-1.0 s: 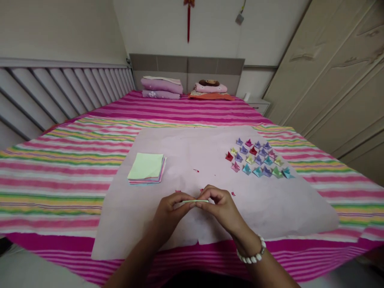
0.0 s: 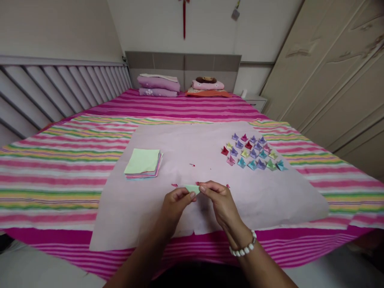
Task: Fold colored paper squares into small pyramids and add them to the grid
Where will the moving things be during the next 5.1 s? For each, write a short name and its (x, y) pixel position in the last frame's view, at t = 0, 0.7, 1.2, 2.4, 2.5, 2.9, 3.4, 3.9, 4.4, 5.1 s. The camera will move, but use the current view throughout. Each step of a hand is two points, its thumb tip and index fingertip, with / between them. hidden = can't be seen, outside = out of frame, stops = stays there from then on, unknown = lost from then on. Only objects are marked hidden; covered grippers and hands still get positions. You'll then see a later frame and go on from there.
small folded light green origami paper: (193, 190) (197, 202) (198, 205) (189, 200) (190, 202) (192, 203) (195, 204) (190, 195) (190, 201) (190, 202)
left hand: (198, 194)/(196, 195) (195, 199)/(197, 198) (194, 203)/(195, 201) (187, 203)/(192, 199) (187, 204)/(192, 197) (191, 205)/(194, 195) (192, 210)/(196, 200) (188, 199)/(191, 198) (190, 194)/(190, 202) (191, 193)/(186, 206)
right hand: (199, 187)/(199, 187) (205, 194)/(201, 203) (199, 199)/(200, 204) (193, 201)/(187, 202) (192, 202)/(187, 202) (195, 201)/(193, 198) (196, 200)/(193, 200) (190, 205)/(188, 204) (186, 206)/(191, 217) (185, 205)/(186, 217)

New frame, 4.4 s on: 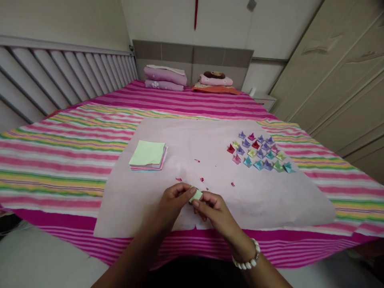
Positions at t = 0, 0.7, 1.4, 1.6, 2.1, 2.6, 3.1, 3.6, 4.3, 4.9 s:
left hand: (197, 189)/(197, 196) (198, 188)/(192, 200) (197, 195)/(195, 191) (195, 195)/(192, 198) (197, 198)/(193, 193) (198, 203)/(193, 199) (197, 200)/(197, 199) (195, 198)/(196, 203) (198, 201)/(187, 193) (193, 195)/(191, 203)
right hand: (192, 201)/(196, 212) (191, 199)/(191, 212) (196, 196)/(197, 211) (197, 199)/(195, 197) (200, 201)/(203, 192) (197, 205)/(200, 197) (199, 199)/(199, 196) (199, 199)/(200, 199) (196, 198)/(197, 195) (194, 198)/(198, 198)

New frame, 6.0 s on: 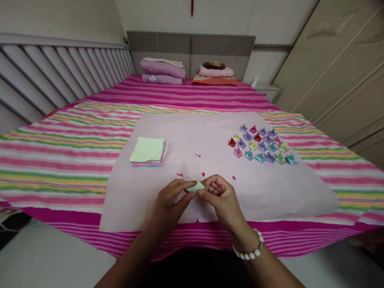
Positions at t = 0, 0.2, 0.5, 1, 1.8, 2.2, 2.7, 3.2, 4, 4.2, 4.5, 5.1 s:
small folded light green origami paper: (197, 186) (197, 187) (197, 188) (190, 186) (194, 186) (194, 186) (195, 193) (195, 190) (195, 189) (197, 189) (196, 193) (196, 198)
left hand: (194, 194)/(199, 183) (196, 194)/(199, 184) (196, 196)/(196, 187) (198, 192)/(191, 187) (194, 189)/(193, 182) (196, 189)/(196, 190) (193, 191)/(195, 189) (197, 194)/(194, 196) (194, 189)/(192, 189) (193, 192)/(193, 184) (190, 194)/(191, 189) (189, 195)/(191, 195)
right hand: (197, 192)/(205, 187) (197, 192)/(207, 185) (198, 193)/(204, 186) (198, 187)/(197, 188) (194, 188)/(198, 193) (197, 187)/(199, 184) (198, 191)/(200, 188) (199, 193)/(200, 190) (196, 191)/(196, 187) (199, 189)/(199, 186) (199, 194)/(197, 186) (202, 197)/(202, 196)

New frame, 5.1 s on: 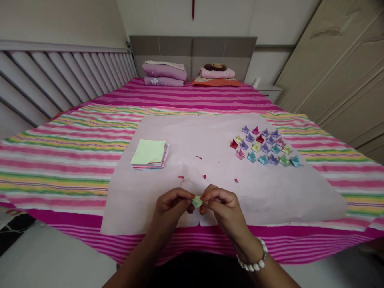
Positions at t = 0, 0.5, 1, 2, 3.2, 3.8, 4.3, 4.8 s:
small folded light green origami paper: (197, 202) (198, 199) (197, 195) (201, 201) (203, 204) (201, 194) (202, 174) (199, 172)
left hand: (190, 199)/(192, 198) (198, 199)/(192, 195) (197, 198)/(196, 194) (202, 198)/(199, 208) (202, 196)/(197, 210) (195, 194)/(198, 192) (200, 174)/(199, 175) (199, 172)/(200, 171)
right hand: (203, 201)/(203, 200) (202, 197)/(201, 190) (196, 198)/(197, 195) (203, 200)/(203, 199) (206, 197)/(207, 204) (204, 190)/(209, 198) (207, 172)/(208, 172) (201, 172)/(200, 173)

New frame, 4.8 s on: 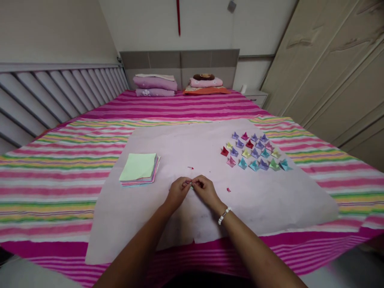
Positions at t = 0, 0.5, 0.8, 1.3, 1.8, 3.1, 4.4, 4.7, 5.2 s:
right hand: (193, 184)/(192, 185) (196, 184)/(195, 185) (196, 184)/(194, 184) (198, 185)/(195, 186) (198, 185)/(197, 186) (199, 185)/(195, 184) (194, 186)/(191, 185) (196, 187)/(192, 185) (202, 188)/(195, 186)

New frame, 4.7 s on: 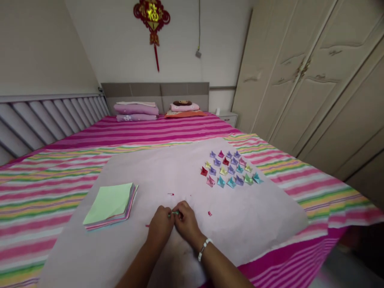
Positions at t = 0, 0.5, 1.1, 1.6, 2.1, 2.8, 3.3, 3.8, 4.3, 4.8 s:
small folded light green origami paper: (175, 213) (176, 213) (177, 211) (178, 214) (182, 200) (210, 155) (206, 158) stops
left hand: (171, 212)/(172, 216) (170, 214)/(175, 211) (175, 214)/(178, 202) (173, 208)/(174, 209) (164, 203)/(162, 197) (164, 210)/(164, 200) (165, 209)/(164, 201) (165, 207)/(165, 199) (165, 205)/(166, 197) (161, 210)/(163, 202)
right hand: (178, 215)/(173, 215) (184, 217)/(176, 215) (187, 214)/(179, 215) (185, 216)/(179, 218) (192, 202)/(186, 203) (210, 154)/(211, 152) (209, 155)/(208, 155) (191, 215)/(189, 206) (192, 214)/(189, 209) (192, 214)/(190, 209)

